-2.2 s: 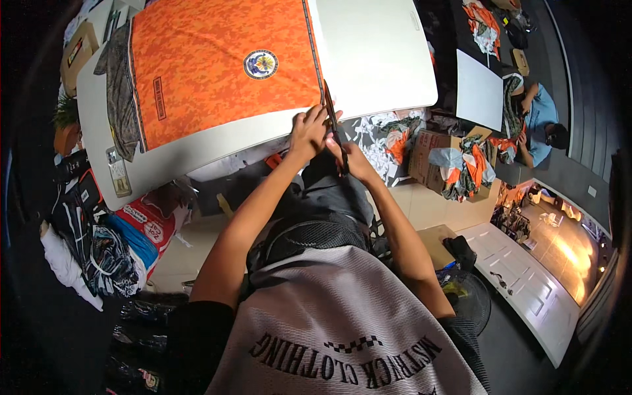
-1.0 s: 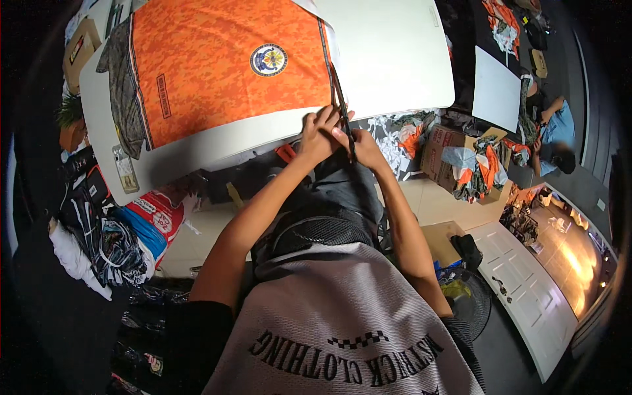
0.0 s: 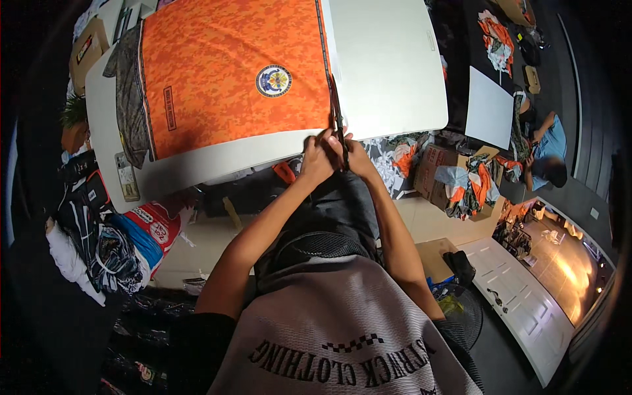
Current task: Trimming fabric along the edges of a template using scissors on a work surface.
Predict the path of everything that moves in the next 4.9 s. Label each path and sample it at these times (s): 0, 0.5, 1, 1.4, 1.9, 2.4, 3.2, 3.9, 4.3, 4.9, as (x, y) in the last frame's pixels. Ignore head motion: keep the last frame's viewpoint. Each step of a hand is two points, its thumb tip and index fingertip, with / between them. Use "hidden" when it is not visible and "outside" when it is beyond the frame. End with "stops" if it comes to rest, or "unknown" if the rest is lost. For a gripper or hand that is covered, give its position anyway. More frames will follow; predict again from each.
large black scissors: (339, 122) (340, 115) (338, 108) (338, 103) (336, 94) (333, 84) (334, 73) (331, 62) (330, 56) (329, 47)
left hand: (344, 152)/(350, 134) (342, 154)/(343, 134) (341, 158)/(340, 145) (339, 159)/(337, 148) (339, 162)/(339, 148) (340, 160)/(348, 140) stops
right hand: (332, 140)/(337, 157) (334, 132)/(338, 150) (332, 124)/(338, 143) (329, 117)/(337, 137) (325, 107)/(335, 128) (323, 97)/(332, 119) (323, 85)/(331, 108) (320, 71)/(326, 96) (318, 62)/(324, 87) (318, 54)/(323, 78)

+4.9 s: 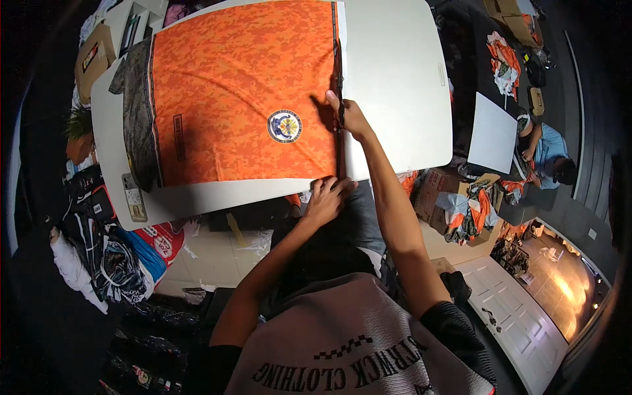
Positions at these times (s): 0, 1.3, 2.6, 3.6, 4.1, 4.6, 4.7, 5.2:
large black scissors: (340, 85) (340, 68) (343, 53) (340, 39) (338, 37) (451, 99) (484, 134) (383, 142)
orange and olive camouflage fabric: (233, 101) (232, 89) (232, 89) (231, 88) (232, 89) (224, 98) (229, 93) (229, 94)
white fabric strip: (346, 79) (346, 79) (346, 79) (346, 79) (346, 79) (346, 79) (346, 79) (386, 101)
left hand: (342, 200)/(357, 182) (343, 199)/(356, 180) (344, 200)/(355, 183) (339, 202)/(355, 183) (339, 201)/(354, 182) (336, 197)/(350, 180) (333, 193)/(348, 178) (229, 176)/(222, 155)
right hand: (328, 93)/(332, 117) (330, 77)/(331, 101) (330, 60)/(336, 85) (329, 41)/(331, 67) (325, 40)/(327, 65) (449, 84)/(442, 101) (476, 125)/(466, 145) (375, 145)/(366, 165)

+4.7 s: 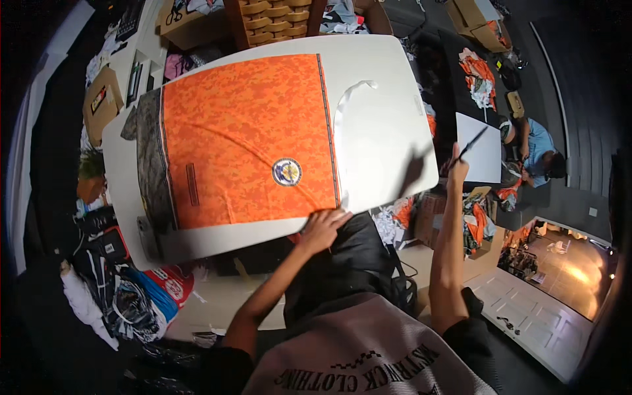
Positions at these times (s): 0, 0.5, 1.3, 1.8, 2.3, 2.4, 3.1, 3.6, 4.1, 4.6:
large black scissors: (464, 151) (375, 176) (415, 195) (432, 229) (359, 205) (349, 220) (436, 174) (447, 143) (530, 149) (464, 151)
orange and olive camouflage fabric: (237, 143) (237, 145) (250, 139) (297, 124) (276, 128) (279, 130) (276, 139) (290, 117) (336, 89) (303, 108)
white fabric strip: (339, 118) (380, 152) (432, 166) hidden hidden hidden hidden hidden hidden hidden
left hand: (335, 227)/(348, 212) (241, 218)/(234, 199) (325, 155)/(327, 128) (428, 140)/(429, 120) (196, 184)/(180, 173) (204, 203)/(184, 192) (174, 203)/(163, 192) (139, 124)/(126, 113) (42, 169)/(37, 160) (127, 192)/(122, 187)
right hand: (456, 145)/(450, 165) (368, 180)/(362, 198) (413, 193)/(402, 197) (431, 229)/(420, 241) (349, 226)/(350, 237) (340, 234)/(341, 246) (415, 187)/(423, 188) (441, 155)/(443, 156) (520, 140)/(517, 140) (451, 154)/(448, 155)

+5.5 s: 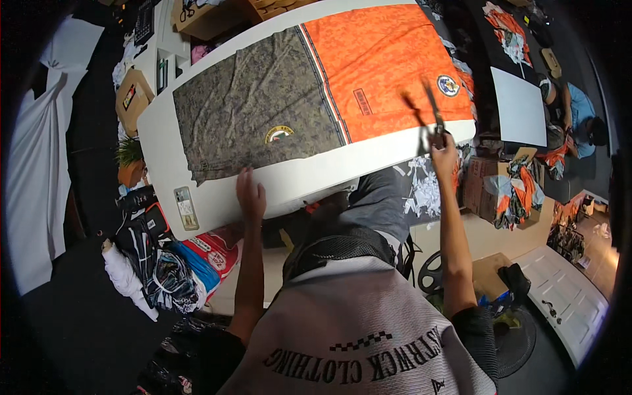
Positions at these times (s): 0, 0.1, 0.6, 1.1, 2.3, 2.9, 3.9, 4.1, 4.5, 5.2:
large black scissors: (436, 117) (420, 114) (419, 153) (368, 213) (363, 204) (365, 204) (365, 210) (367, 211) (365, 209) (364, 198)
orange and olive camouflage fabric: (321, 87) (322, 87) (326, 102) (322, 122) (310, 133) (310, 135) (317, 139) stops
left hand: (261, 184)/(251, 169) (264, 188)/(255, 173) (275, 201)/(273, 187) (343, 159)/(356, 149) (340, 165)/(367, 155) (342, 165)/(368, 156) (372, 197)/(372, 173) (372, 196)/(372, 174) (371, 194)/(372, 174) (368, 198)/(372, 179)
right hand: (431, 142)/(438, 134) (419, 138)/(429, 130) (415, 180)/(427, 177) (365, 236)/(373, 245) (357, 226)/(368, 235) (359, 228)/(372, 237) (361, 223)/(372, 240) (362, 223)/(376, 240) (360, 224)/(372, 240) (358, 216)/(368, 228)

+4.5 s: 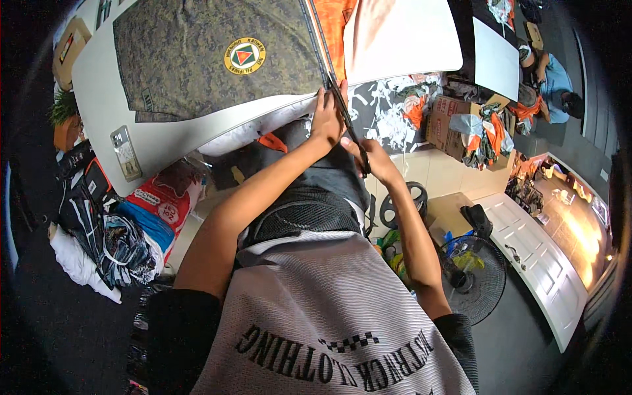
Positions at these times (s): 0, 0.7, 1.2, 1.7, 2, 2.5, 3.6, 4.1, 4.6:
large black scissors: (349, 124) (343, 115) (339, 107) (337, 101) (336, 97) (335, 88) (330, 77) (334, 73) (328, 63)
left hand: (347, 113)/(348, 90) (343, 117)/(348, 96) (341, 116)/(346, 96) (341, 116)/(347, 93) (337, 114)/(344, 94) (340, 117)/(346, 95) (335, 110)/(340, 92) (338, 115)/(339, 103) (339, 114)/(335, 100)
right hand: (344, 142)/(356, 163) (337, 135)/(347, 150) (332, 127)/(340, 144) (331, 120)/(338, 136) (330, 115)/(339, 134) (329, 107)/(337, 125) (320, 93)/(333, 113) (321, 83)/(333, 105) (320, 81)/(329, 101)

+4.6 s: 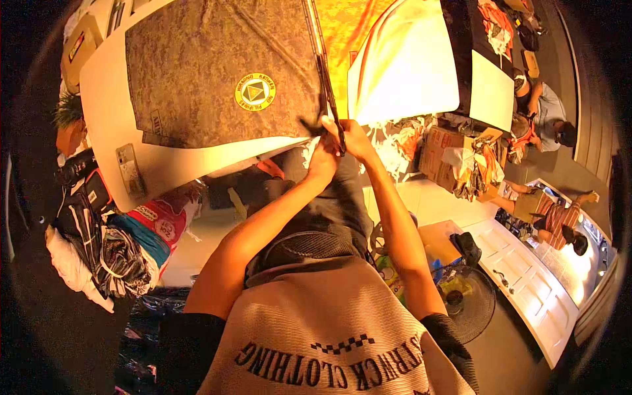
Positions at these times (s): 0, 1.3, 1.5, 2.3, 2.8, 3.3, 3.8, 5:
large black scissors: (333, 105) (328, 92) (328, 87) (326, 77) (326, 71) (321, 62) hidden (317, 39)
orange and olive camouflage fabric: (286, 69) (283, 61) (278, 60) (276, 60) (273, 61) (273, 57) stops
right hand: (324, 122)/(331, 141) (317, 108)/(329, 126) (316, 103)/(328, 124) (315, 90)/(327, 111) (315, 85)/(327, 107) (312, 77)/(323, 98) unknown

